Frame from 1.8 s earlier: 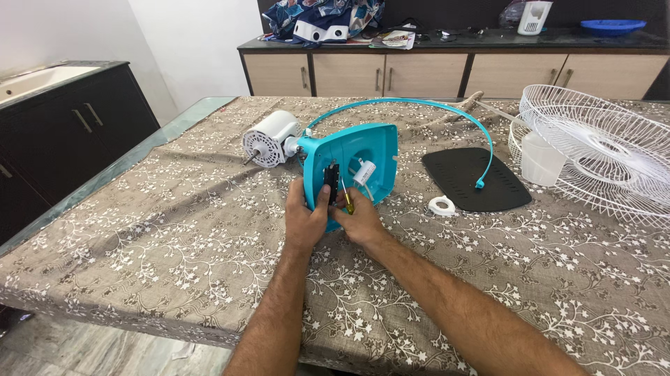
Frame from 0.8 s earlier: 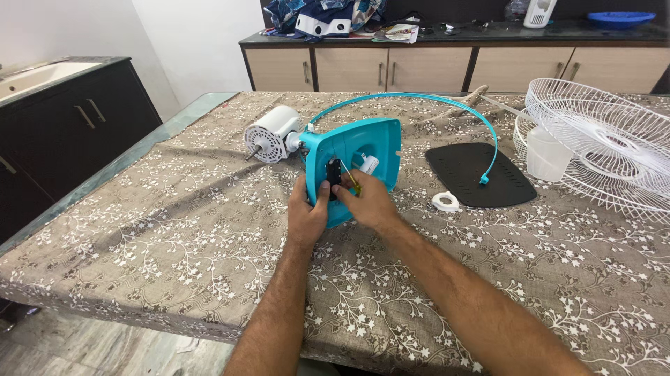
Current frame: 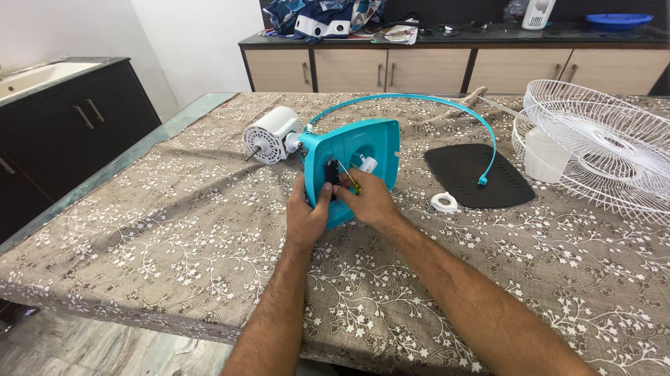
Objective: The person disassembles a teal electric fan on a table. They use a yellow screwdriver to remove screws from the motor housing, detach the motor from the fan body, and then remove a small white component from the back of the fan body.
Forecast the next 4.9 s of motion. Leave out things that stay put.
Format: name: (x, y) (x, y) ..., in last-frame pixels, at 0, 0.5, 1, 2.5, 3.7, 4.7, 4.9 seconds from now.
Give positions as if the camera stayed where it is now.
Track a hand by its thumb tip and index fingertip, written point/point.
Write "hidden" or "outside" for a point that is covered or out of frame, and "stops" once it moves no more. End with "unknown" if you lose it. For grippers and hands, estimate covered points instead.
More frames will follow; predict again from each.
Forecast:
yellow screwdriver: (352, 181) (353, 182) (352, 182) (355, 182) (353, 154) (362, 162) (366, 180)
right hand: (333, 189)/(341, 184) (334, 189)/(341, 184) (335, 191)/(340, 187) (338, 189)/(339, 183) (334, 163)/(340, 154) (345, 166)/(346, 160) (348, 184)/(349, 179)

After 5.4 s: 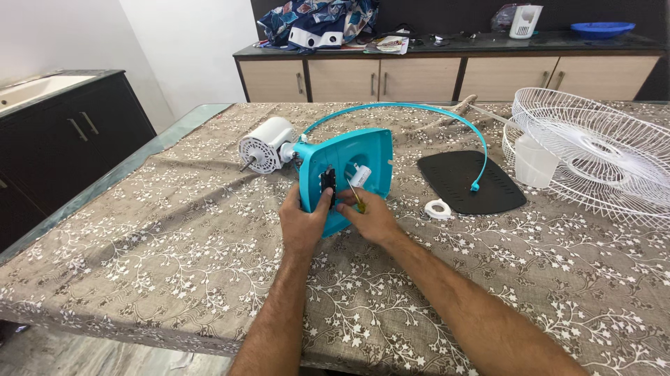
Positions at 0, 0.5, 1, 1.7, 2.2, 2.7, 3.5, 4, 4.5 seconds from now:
yellow screwdriver: (358, 202) (354, 194) (354, 193) (423, 201) (413, 193) (364, 160) (354, 164) (346, 172) (344, 171)
right hand: (338, 207)/(340, 196) (336, 201)/(335, 199) (335, 198)/(334, 196) (422, 220)/(422, 214) (414, 209)/(419, 206) (343, 169)/(343, 167) (334, 168)/(335, 164) (331, 175)/(333, 169) (330, 171)/(335, 169)

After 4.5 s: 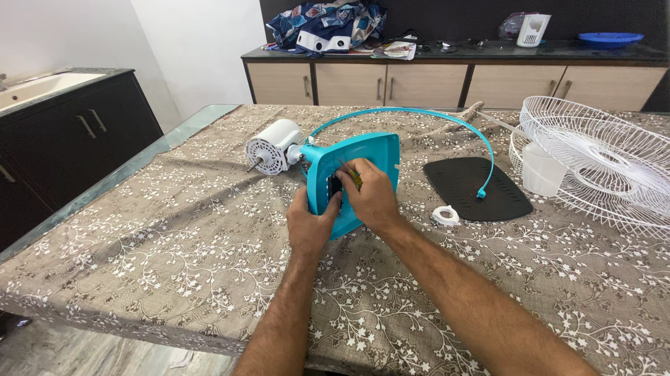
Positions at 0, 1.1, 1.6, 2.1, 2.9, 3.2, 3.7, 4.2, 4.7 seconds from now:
yellow screwdriver: (353, 174) (351, 167) (371, 185) (366, 183) (365, 184) (358, 181) (364, 180) (358, 178) (364, 184)
right hand: (339, 174)/(344, 172) (340, 167)/(356, 180) (367, 188)/(371, 181) (363, 188)/(369, 184) (362, 186)/(371, 180) (363, 184)/(372, 191) (361, 181)/(373, 179) (362, 180)/(373, 184) (359, 183)/(372, 177)

